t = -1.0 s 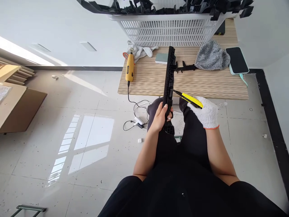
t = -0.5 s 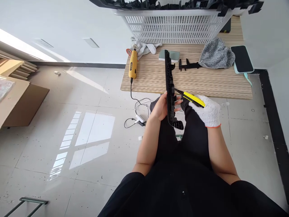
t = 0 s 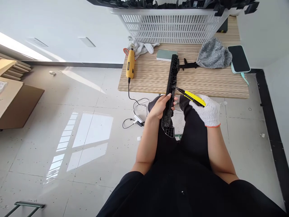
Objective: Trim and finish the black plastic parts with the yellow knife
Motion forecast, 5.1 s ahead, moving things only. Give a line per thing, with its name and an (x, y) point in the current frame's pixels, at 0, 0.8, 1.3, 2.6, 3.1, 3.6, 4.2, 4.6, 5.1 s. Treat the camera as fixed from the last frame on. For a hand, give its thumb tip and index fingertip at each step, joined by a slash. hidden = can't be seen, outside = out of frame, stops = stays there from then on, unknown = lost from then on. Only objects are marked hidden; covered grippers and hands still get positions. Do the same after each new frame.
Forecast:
long black plastic part: (169, 91) (169, 90) (171, 89) (161, 93) (176, 89) (168, 89) (163, 89) (165, 90) (172, 90)
yellow utility knife: (192, 98) (189, 101) (190, 101) (170, 94) (194, 80) (189, 86) (191, 90) (191, 94) (200, 96)
right hand: (191, 101)/(194, 96) (188, 103)/(190, 100) (188, 103)/(192, 100) (169, 102)/(172, 96) (194, 89)/(196, 83) (194, 92)/(194, 86) (195, 89)/(195, 88) (193, 92)/(193, 91) (184, 94)/(186, 91)

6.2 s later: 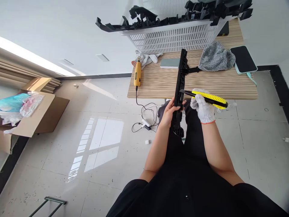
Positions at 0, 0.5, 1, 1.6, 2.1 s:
long black plastic part: (179, 92) (177, 94) (178, 100) (180, 100) (180, 96)
yellow utility knife: (206, 98) (203, 98) (202, 98) (202, 99) (200, 93)

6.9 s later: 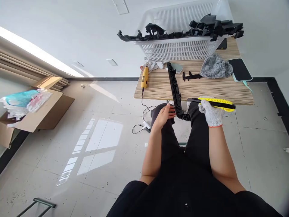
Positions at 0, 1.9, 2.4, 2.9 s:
long black plastic part: (176, 93) (187, 88) (187, 89) (183, 89)
yellow utility knife: (212, 103) (205, 103) (205, 104) (201, 102)
left hand: (170, 102)/(174, 108) (192, 110)/(188, 115) (196, 113)/(195, 114) (197, 113)/(193, 112)
right hand: (200, 99)/(201, 99) (193, 102)/(193, 101) (192, 103)/(189, 103) (189, 101)/(189, 104)

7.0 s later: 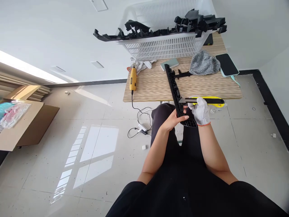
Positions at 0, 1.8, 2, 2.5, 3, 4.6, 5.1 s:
long black plastic part: (175, 95) (149, 101) (151, 99) (149, 102) (148, 102) (113, 94) (118, 77)
yellow utility knife: (204, 101) (203, 104) (199, 104) (196, 104) (207, 102) hidden (183, 79)
left hand: (189, 117)/(186, 110) (178, 110)/(162, 99) (179, 108)/(164, 98) (166, 103)/(161, 98) (170, 105)/(164, 102) (157, 90)/(156, 91) (156, 85)/(155, 88)
right hand: (196, 95)/(191, 100) (190, 101)/(191, 102) (189, 101)/(188, 101) (187, 102)/(186, 104) (197, 99)/(197, 101) unknown

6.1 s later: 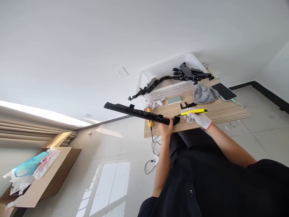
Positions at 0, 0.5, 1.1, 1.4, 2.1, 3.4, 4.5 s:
long black plastic part: (142, 114) (141, 118) (140, 124) (137, 121) (140, 122) (132, 126) (142, 121)
yellow utility knife: (193, 112) (192, 113) (193, 114) (192, 113) (192, 111) (189, 112) (195, 106)
left hand: (170, 118)/(170, 120) (169, 118)/(169, 120) (169, 120)/(169, 120) (168, 119)/(168, 120) (168, 118)/(169, 120) (167, 119)/(168, 121) (166, 124)/(168, 129)
right hand: (185, 115)/(182, 113) (185, 117)/(182, 109) (185, 115)/(181, 110) (184, 114)/(181, 110) (185, 113)/(182, 110) (184, 113)/(183, 113) (196, 109)/(194, 103)

